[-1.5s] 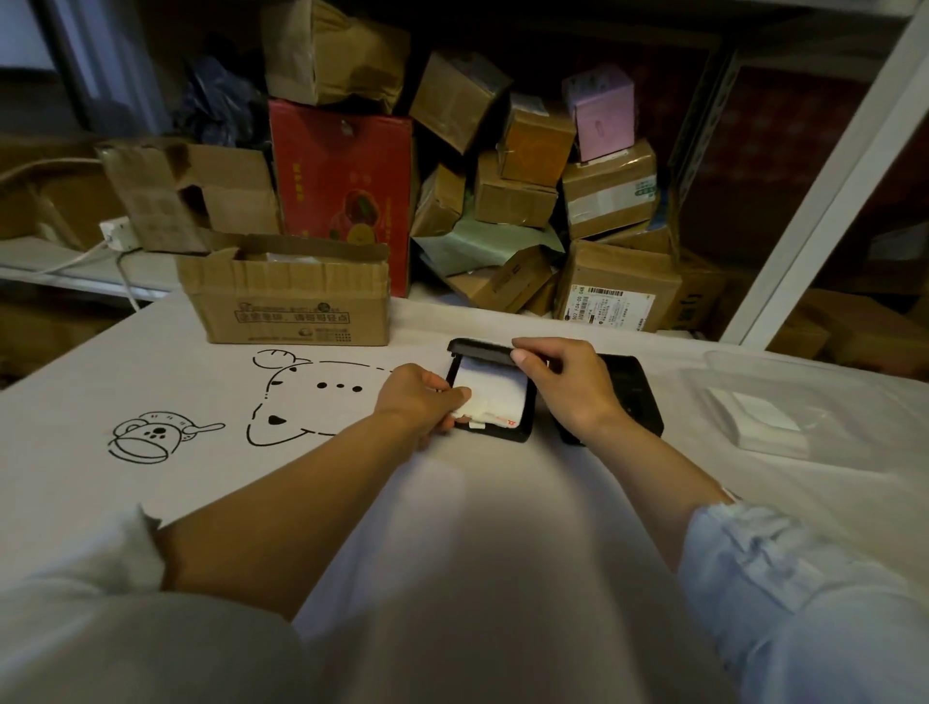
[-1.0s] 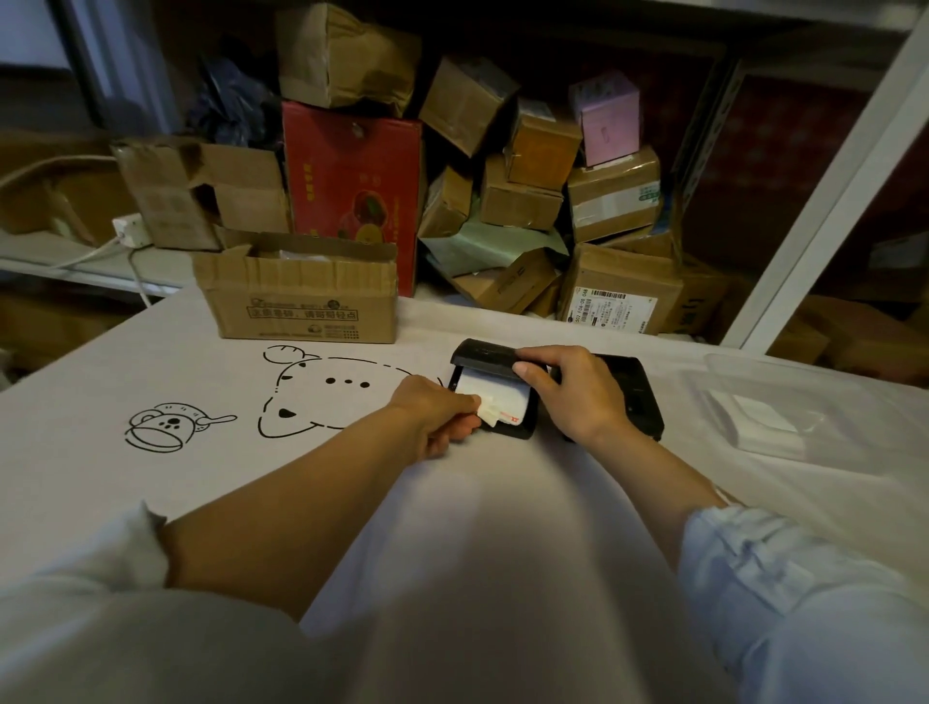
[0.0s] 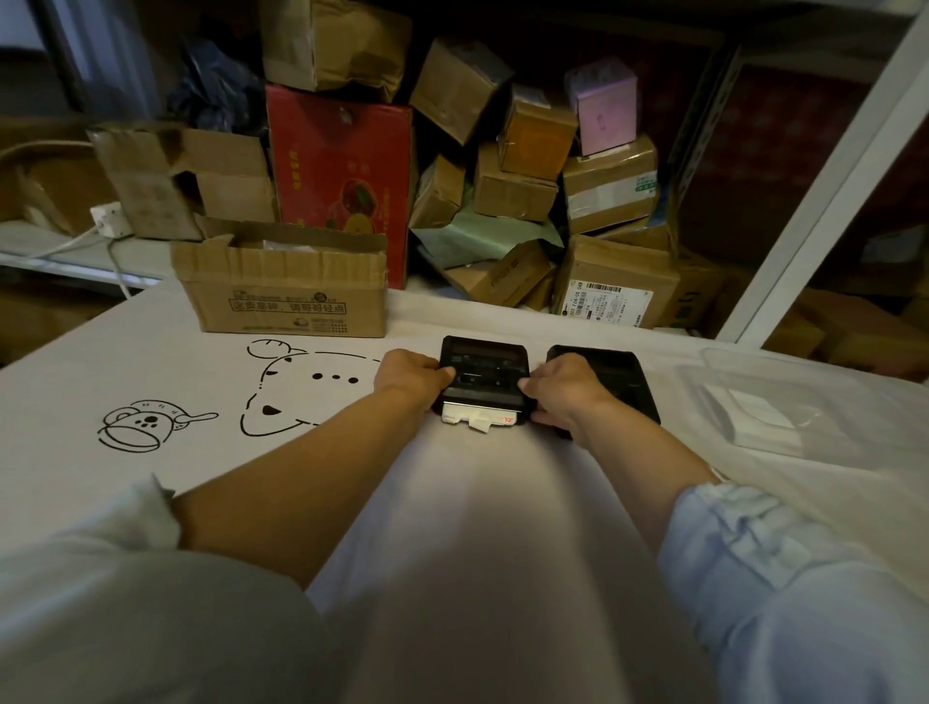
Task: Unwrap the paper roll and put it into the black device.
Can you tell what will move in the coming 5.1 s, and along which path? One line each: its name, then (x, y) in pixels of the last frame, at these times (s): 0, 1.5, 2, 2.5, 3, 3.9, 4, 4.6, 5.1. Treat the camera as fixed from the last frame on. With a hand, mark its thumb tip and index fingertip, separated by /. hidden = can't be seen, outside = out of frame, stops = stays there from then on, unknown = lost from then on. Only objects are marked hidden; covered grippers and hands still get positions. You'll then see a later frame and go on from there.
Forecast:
black portable printer: (482, 377) (474, 373) (474, 379) (474, 377) (501, 374) (493, 371) (493, 371) (504, 373) (503, 369)
black portable printer: (607, 386) (607, 386) (607, 386) (607, 386) (607, 386) (638, 387) (632, 387) (612, 386) (617, 386)
left hand: (453, 373)/(446, 371) (449, 351)/(441, 364) (448, 345)/(440, 363) (449, 360)/(455, 368) (473, 356)/(471, 323) (585, 380)/(576, 361) (575, 385)/(577, 369) (525, 387)/(501, 342) (542, 364)/(550, 326)
right hand: (516, 384)/(521, 380) (517, 350)/(521, 374) (495, 355)/(506, 376) (505, 359)/(509, 379) (608, 344)/(622, 320) (638, 370)/(632, 379) (637, 378)/(628, 379) (627, 390)/(625, 387) (661, 395)/(654, 427)

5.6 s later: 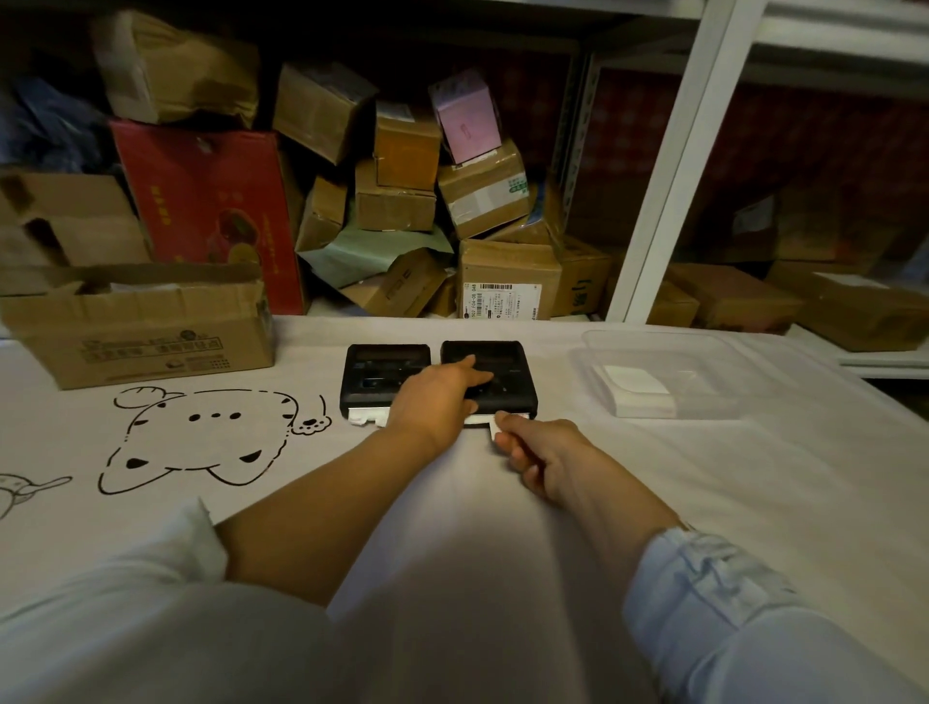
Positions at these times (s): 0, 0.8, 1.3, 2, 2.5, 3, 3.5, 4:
white label paper with tab: (491, 421) (493, 424) (493, 425) (491, 428) (491, 428) (495, 432) (471, 419) (471, 419)
left hand: (472, 399)/(490, 363) (471, 401)/(489, 360) (463, 399)/(485, 361) (456, 402)/(478, 362) (480, 398)/(479, 370) (477, 398)/(484, 363) (349, 367)/(368, 347) (368, 395)/(379, 355)
right hand: (494, 419)/(495, 438) (504, 422)/(497, 440) (514, 430)/(506, 441) (507, 431)/(500, 439) (504, 436)/(500, 444) (513, 438)/(513, 452) (424, 409)/(411, 425) (391, 410)/(392, 416)

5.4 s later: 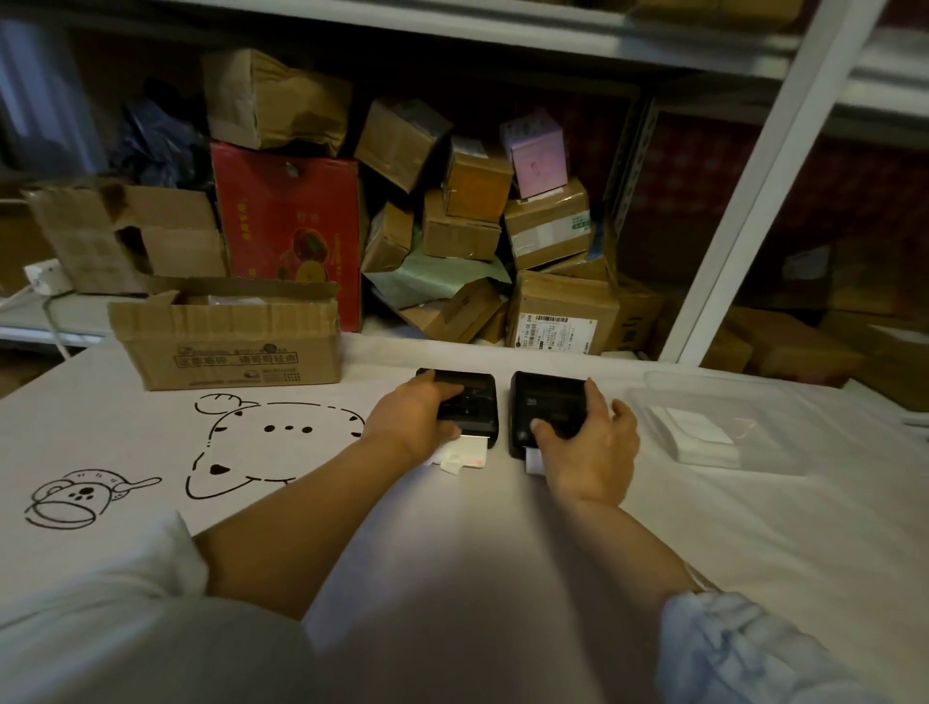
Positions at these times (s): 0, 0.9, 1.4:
right hand: (537, 415)/(593, 380) (516, 424)/(577, 375) (573, 391)/(595, 370)

